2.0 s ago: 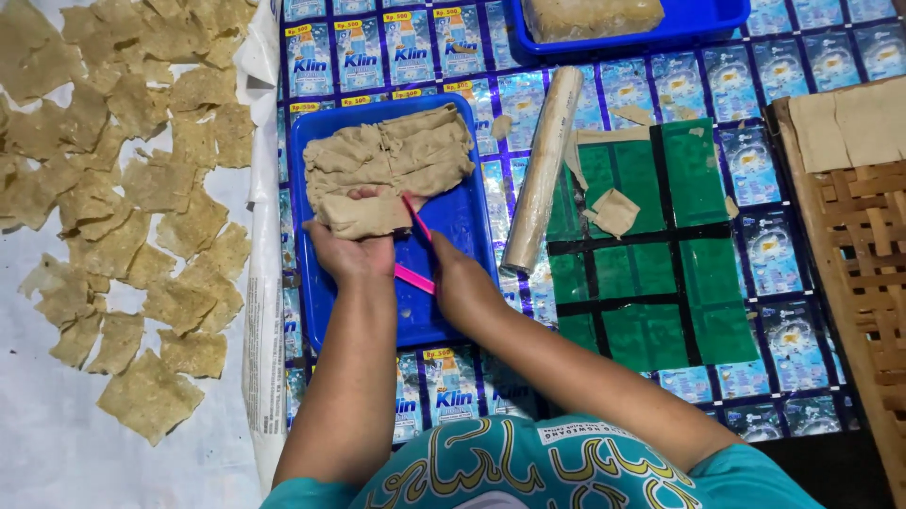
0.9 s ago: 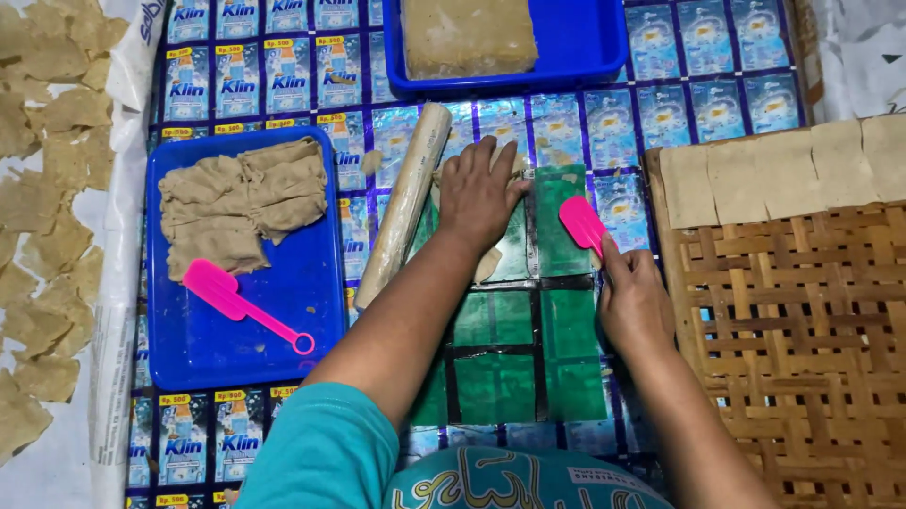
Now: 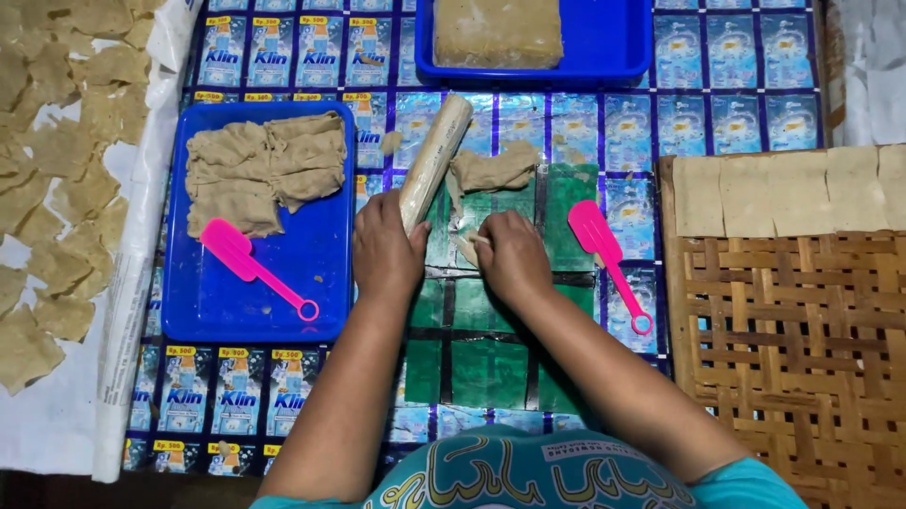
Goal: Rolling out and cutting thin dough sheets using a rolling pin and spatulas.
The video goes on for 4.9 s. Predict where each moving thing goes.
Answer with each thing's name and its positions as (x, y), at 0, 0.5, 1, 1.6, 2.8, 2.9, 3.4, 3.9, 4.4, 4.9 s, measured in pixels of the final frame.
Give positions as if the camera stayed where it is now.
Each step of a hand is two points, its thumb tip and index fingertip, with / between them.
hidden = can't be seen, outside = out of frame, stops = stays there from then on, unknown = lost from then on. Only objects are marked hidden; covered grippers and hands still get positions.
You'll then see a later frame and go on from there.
plastic-wrapped rolling pin: (428, 173) (429, 174) (497, 171) (499, 181) (504, 133) (502, 140) (502, 153) (494, 141) (492, 166) (490, 182)
portion of beige dough: (495, 168) (498, 167) (503, 168) (501, 173) (494, 186) stops
small dough scrap: (470, 249) (527, 154) hidden hidden hidden hidden hidden hidden hidden hidden
left hand: (429, 231)/(398, 195) (425, 239)/(392, 202) (462, 198)/(465, 153) (454, 149)/(441, 154) (467, 156)/(462, 105) (467, 163)/(464, 114) (467, 168)/(469, 125) (464, 158)/(452, 113) (457, 155)/(446, 146) (454, 169)/(445, 165)
right hand: (476, 245)/(484, 236) (515, 162)/(546, 149) (539, 135)/(562, 144) (545, 155)/(557, 166) (552, 100)/(570, 107) (549, 102)/(568, 116) (557, 124)/(569, 139) (547, 100)/(566, 120) (536, 134)/(551, 146) (535, 153)/(550, 164)

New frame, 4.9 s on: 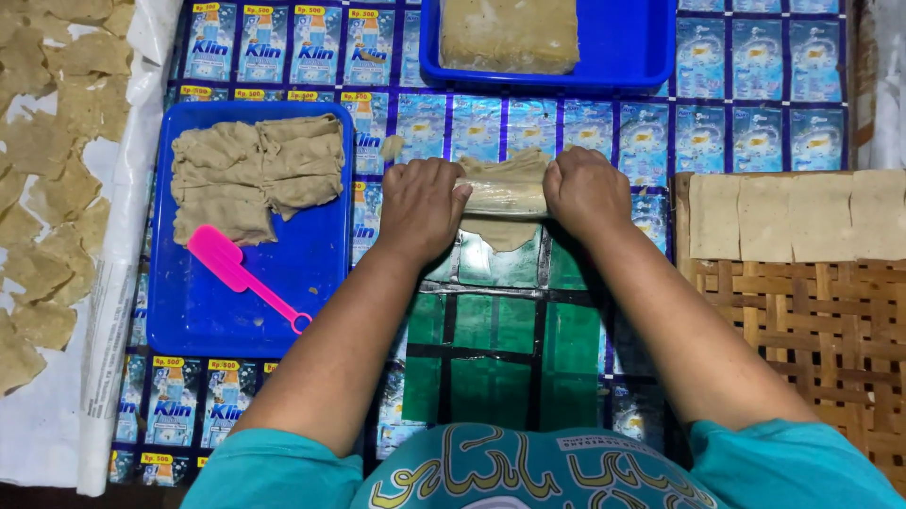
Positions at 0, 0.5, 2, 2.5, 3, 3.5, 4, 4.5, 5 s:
plastic-wrapped rolling pin: (504, 197) (501, 203) (513, 225) (510, 187) (506, 202) (508, 237) (507, 206) (508, 176) (507, 214)
left hand: (470, 184)/(459, 179) (450, 167)/(443, 137) (484, 209)/(463, 175) (463, 125)/(440, 88) (456, 167)/(442, 124) (463, 236)/(450, 195) (463, 169)/(451, 135) (453, 116)/(432, 70) (462, 200)/(455, 161)
right hand: (549, 167)/(564, 179) (542, 178)/(565, 146) (548, 205)/(585, 171) (556, 112)/(589, 72) (548, 161)/(557, 120) (546, 240)/(578, 188) (549, 165)/(567, 124) (555, 96)/(581, 46) (549, 196)/(559, 151)

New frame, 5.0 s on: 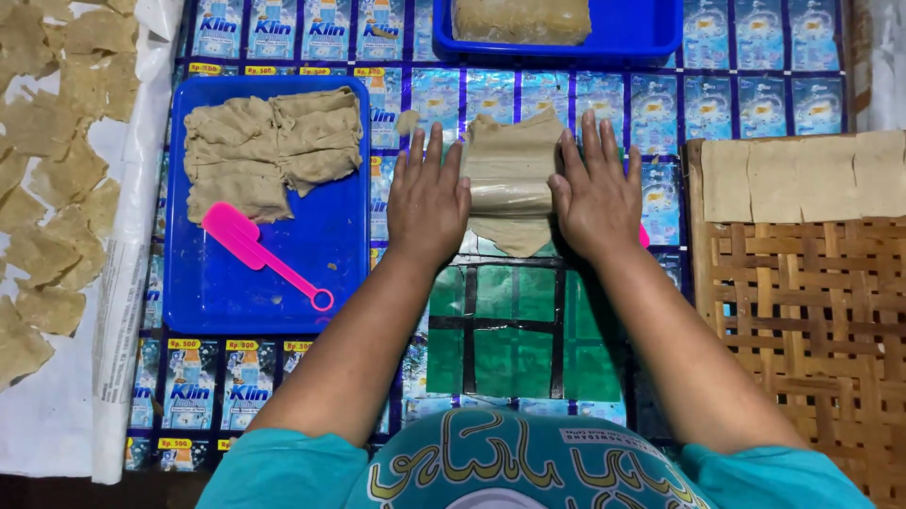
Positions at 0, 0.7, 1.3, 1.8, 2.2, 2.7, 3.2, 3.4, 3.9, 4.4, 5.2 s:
plastic-wrapped rolling pin: (511, 197) (507, 198) (509, 161) (519, 205) (505, 183) (429, 169) stops
pink plastic spatula: (644, 239) (644, 239) (644, 239) (644, 239) (650, 246) (653, 252) (586, 283) (578, 274) (569, 226) (550, 198) (463, 286)
left hand: (465, 183)/(458, 143) (475, 182)/(454, 144) (461, 99)/(437, 55) (481, 216)/(465, 177) (473, 248)/(439, 208) (448, 244)/(451, 212) stops
right hand: (553, 177)/(562, 132) (541, 184)/(574, 135) (543, 93)/(570, 47) (548, 209)/(569, 157) (637, 245)/(668, 233) (634, 253)/(649, 253) (574, 270)/(586, 271) (570, 259)/(582, 261) (572, 224)/(584, 225) (566, 199)/(578, 197) (495, 270)/(506, 263)

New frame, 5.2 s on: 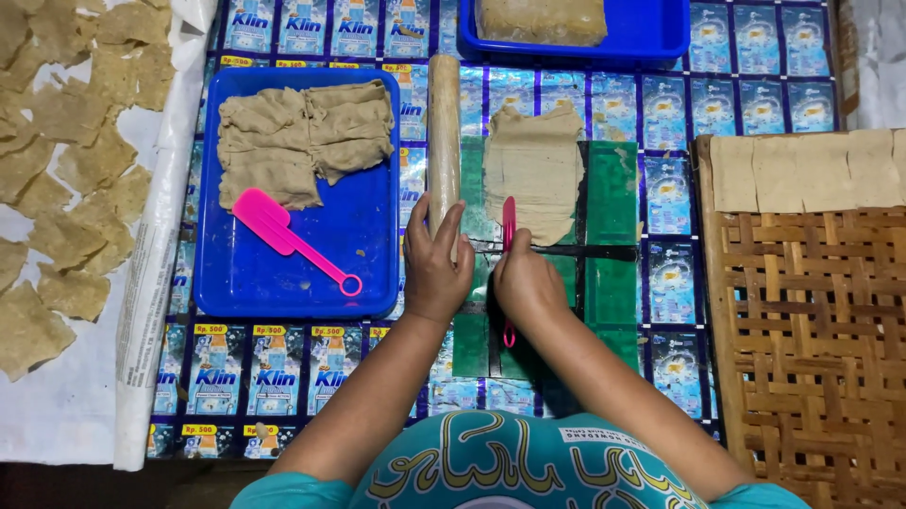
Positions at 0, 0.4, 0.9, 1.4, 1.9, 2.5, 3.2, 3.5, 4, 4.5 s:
pink plastic spatula: (508, 250) (510, 222) (510, 182) (658, 156) (647, 149) (610, 143) (579, 142) (639, 182) (640, 190) (602, 188)
right hand: (507, 258)/(517, 252) (509, 227)/(519, 222) (510, 188)/(519, 181) (646, 158)/(651, 154) (639, 156)/(641, 158) (603, 150)/(606, 152) (569, 151)/(572, 150) (632, 190)/(630, 186) (634, 203)/(632, 195) (595, 199)/(593, 193)

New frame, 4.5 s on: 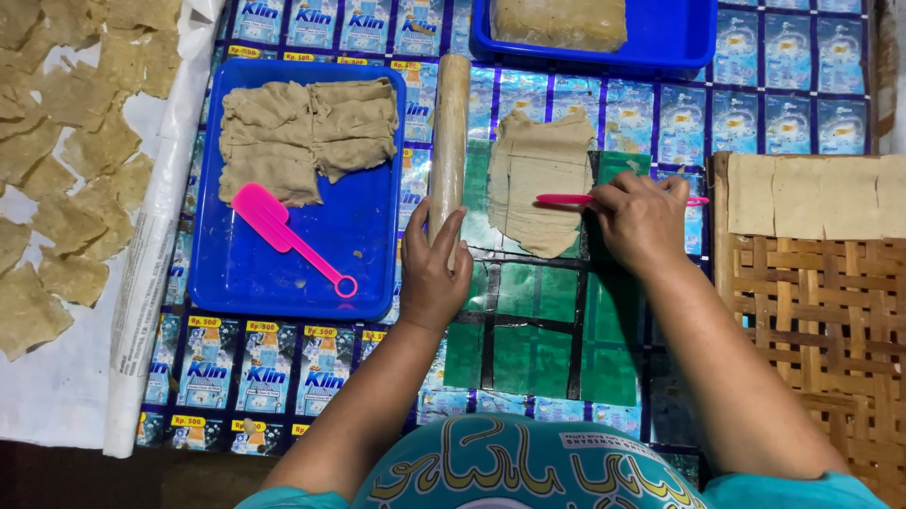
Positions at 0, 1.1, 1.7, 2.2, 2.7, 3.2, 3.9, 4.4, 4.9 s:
plastic-wrapped rolling pin: (449, 156) (448, 161) (448, 167) (447, 167) (449, 165) (448, 166) (448, 164) (448, 168) (443, 176)
pink plastic spatula: (606, 199) (619, 248) (553, 285) (634, 243) (624, 196) (595, 218) (590, 208) (643, 224) (632, 229)
left hand: (461, 243)/(466, 209) (460, 244)/(464, 211) (461, 247)/(466, 215) (461, 247)/(466, 214) (460, 247)/(465, 215) (459, 247)/(464, 213) (460, 247)/(465, 215) (457, 247)/(468, 220) (534, 238)/(525, 198)
right hand: (599, 210)/(597, 204) (612, 247)/(618, 259) (558, 301)/(537, 270) (633, 252)/(614, 225) (632, 216)/(621, 193) (591, 229)/(604, 232) (587, 220)/(598, 221) (644, 241)/(638, 215) (626, 230)/(605, 223)

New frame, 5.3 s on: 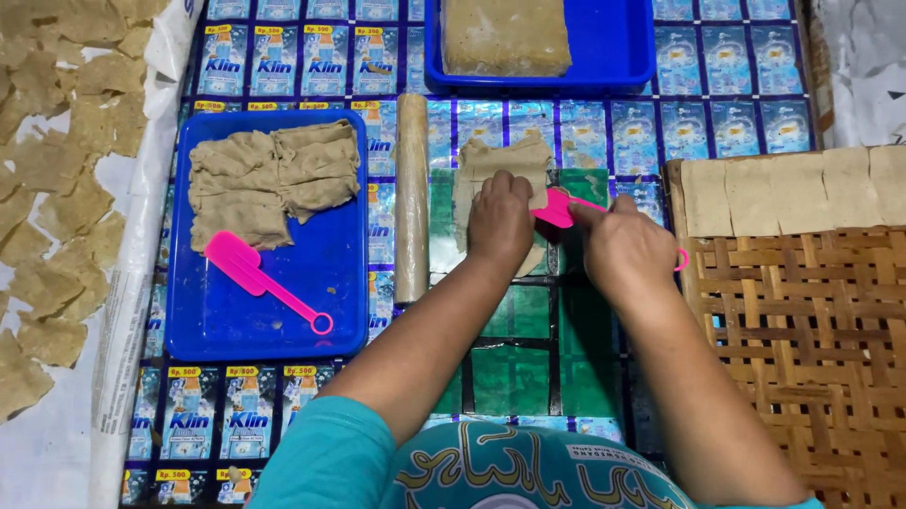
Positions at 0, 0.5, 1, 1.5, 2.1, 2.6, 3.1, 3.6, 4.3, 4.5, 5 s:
pink plastic spatula: (595, 218) (589, 221) (598, 228) (598, 228) (598, 228) (598, 228) (598, 228) (598, 228) (604, 224) (597, 213) (639, 235)
thin rectangular dough piece: (521, 189) (453, 173) (505, 219) (659, 271) outside outside outside stops
left hand: (525, 214)/(524, 195) (448, 172)/(437, 155) (493, 211)/(486, 191) (622, 268)/(610, 257) (658, 330)/(664, 292) (659, 326)/(669, 289) (659, 328)/(668, 290) (658, 325)/(668, 290) (620, 298)/(627, 265) (503, 279)/(504, 253) (479, 283)/(469, 251)
right hand: (595, 232)/(574, 225) (581, 240)/(589, 204) (564, 220)/(545, 216) (701, 273)/(694, 263) outside outside outside outside (625, 245)/(630, 231) (586, 244)/(587, 216) (636, 240)/(618, 236)

